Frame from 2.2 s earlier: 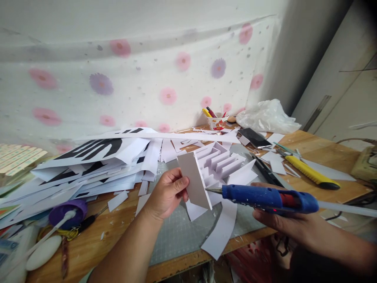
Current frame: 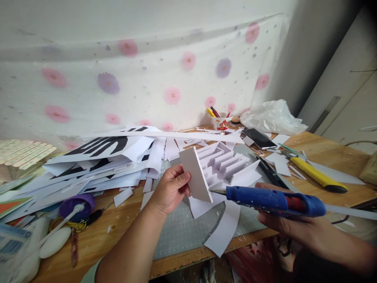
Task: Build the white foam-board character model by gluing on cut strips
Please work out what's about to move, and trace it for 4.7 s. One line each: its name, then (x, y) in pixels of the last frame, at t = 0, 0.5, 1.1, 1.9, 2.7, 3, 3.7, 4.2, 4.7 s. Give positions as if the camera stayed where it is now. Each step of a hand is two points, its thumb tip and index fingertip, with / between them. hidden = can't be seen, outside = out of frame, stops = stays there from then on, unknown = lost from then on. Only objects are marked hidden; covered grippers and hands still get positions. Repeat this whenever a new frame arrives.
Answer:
blue hot glue gun: (274, 201) (270, 200) (271, 200) (269, 201) (267, 206) (275, 199) (328, 143) (320, 149) (310, 156)
short white foam-board rectangle: (196, 175) (195, 175) (195, 174) (193, 173) (191, 169) (192, 173) (183, 168) (201, 186) (212, 196)
left hand: (191, 173)/(192, 175) (190, 172)/(192, 176) (191, 172)/(192, 175) (189, 172)/(190, 174) (187, 169)/(188, 172) (188, 171)/(189, 175) (182, 164)/(181, 178) (198, 186)/(196, 186) (207, 199)/(199, 201)
right hand: (259, 218)/(253, 210) (258, 217)/(254, 213) (258, 215)/(258, 213) (255, 213)/(257, 215) (259, 218)/(255, 214) (262, 215)/(258, 210) (323, 149)/(325, 147) (286, 146)/(282, 145) (223, 190)/(225, 187)

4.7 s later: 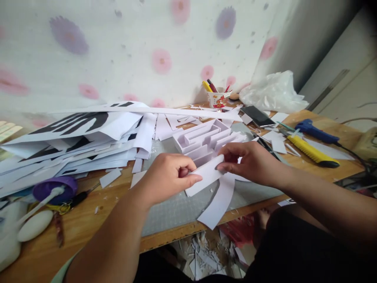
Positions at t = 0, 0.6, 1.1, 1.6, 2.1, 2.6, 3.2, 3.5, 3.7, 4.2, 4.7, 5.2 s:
left hand: (199, 177)/(190, 180) (190, 182)/(189, 182) (190, 183)/(188, 184) (191, 182)/(195, 179) (193, 180)/(204, 177) stops
right hand: (217, 168)/(219, 164) (215, 172)/(218, 172) stops

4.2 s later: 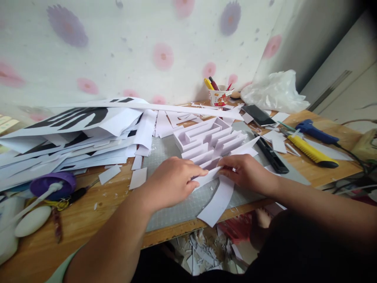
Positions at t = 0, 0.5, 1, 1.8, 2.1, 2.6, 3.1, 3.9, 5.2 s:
short white foam-board rectangle: (207, 177) (207, 177) (207, 176) (207, 176) (206, 178) (203, 182) (196, 185) (203, 180) (208, 178)
left hand: (198, 180)/(209, 176) (198, 179)/(209, 176) (197, 179)/(209, 176) (198, 179)/(208, 176) (198, 180)/(214, 172) (196, 183)/(203, 181) (191, 182)/(193, 185) (196, 182)/(213, 174) (202, 183)/(213, 173)
right hand: (222, 170)/(219, 173) (221, 170)/(218, 172) (222, 170)/(218, 172) (222, 170)/(218, 171) (223, 170)/(217, 171) (205, 195)/(206, 171) (192, 189)/(189, 160) (219, 175)/(213, 148) (254, 168)/(251, 175)

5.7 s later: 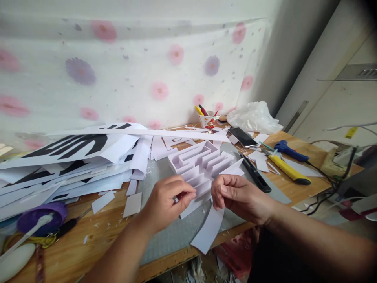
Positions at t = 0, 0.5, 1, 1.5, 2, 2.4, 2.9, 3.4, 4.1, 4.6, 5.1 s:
left hand: (194, 195)/(196, 196) (197, 200)/(198, 191) (192, 194)/(199, 192) (196, 199)/(198, 201) (200, 203)/(200, 201) (197, 202)/(199, 207) (193, 204)/(195, 211) (202, 207)/(205, 205) (193, 205)/(195, 212) (193, 207)/(195, 212) (218, 227)/(223, 224)
right hand: (220, 188)/(223, 199) (191, 194)/(193, 207) (197, 191)/(197, 213) (196, 195)/(200, 206) (199, 199)/(206, 208) (199, 202)/(207, 211) (198, 217)/(207, 224) (205, 205)/(208, 212) (197, 213)/(204, 215) (199, 229)/(208, 234) (226, 230)/(222, 229)

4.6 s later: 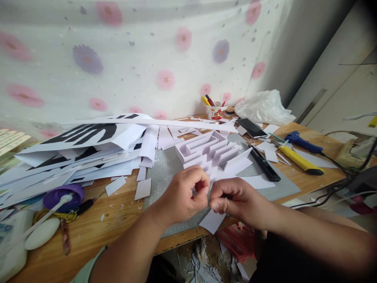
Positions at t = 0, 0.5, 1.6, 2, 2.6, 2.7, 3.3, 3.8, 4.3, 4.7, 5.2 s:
left hand: (202, 188)/(204, 192) (230, 204)/(235, 201) (256, 253)/(270, 269) (256, 231)/(265, 242) (238, 231)/(249, 250) (242, 237)/(254, 257) (240, 224)/(244, 230) (236, 229)/(245, 244) (242, 237)/(250, 251) (242, 226)/(248, 237) (236, 229)/(246, 247)
right hand: (210, 207)/(217, 213) (238, 207)/(232, 207) (283, 228)/(270, 236) (270, 228)/(256, 231) (248, 223)/(243, 222) (246, 212)/(244, 216) (251, 220)/(245, 226) (247, 226)/(244, 229) (252, 215)/(247, 225) (252, 219)/(248, 229) (247, 212)/(246, 229)

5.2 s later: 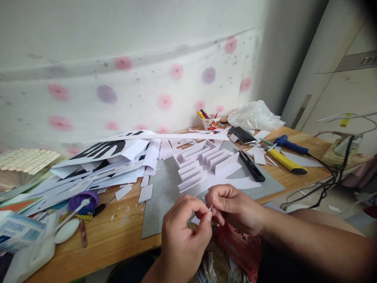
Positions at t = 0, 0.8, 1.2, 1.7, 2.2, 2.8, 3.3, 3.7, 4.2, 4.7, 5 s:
long white foam-board strip: (163, 136) (163, 136) (163, 136) (163, 136) (163, 136) (163, 136) (163, 136) (163, 136) (163, 136) (169, 122) (174, 110)
left hand: (206, 209)/(210, 220) (206, 206)/(208, 208) (198, 251)/(198, 257) (174, 219)/(176, 220) (178, 198)/(179, 195) (180, 197)/(181, 199) (179, 199)/(181, 204) (178, 197)/(181, 198) (164, 196)/(164, 195) (158, 197)/(162, 199) (154, 189)/(156, 191)
right hand: (212, 196)/(215, 211) (211, 209)/(207, 210) (226, 250)/(227, 256) (235, 248)/(240, 261) (220, 185)/(215, 185) (208, 180)/(206, 182) (208, 180)/(208, 186) (207, 180)/(203, 182) (226, 175)/(223, 179) unknown

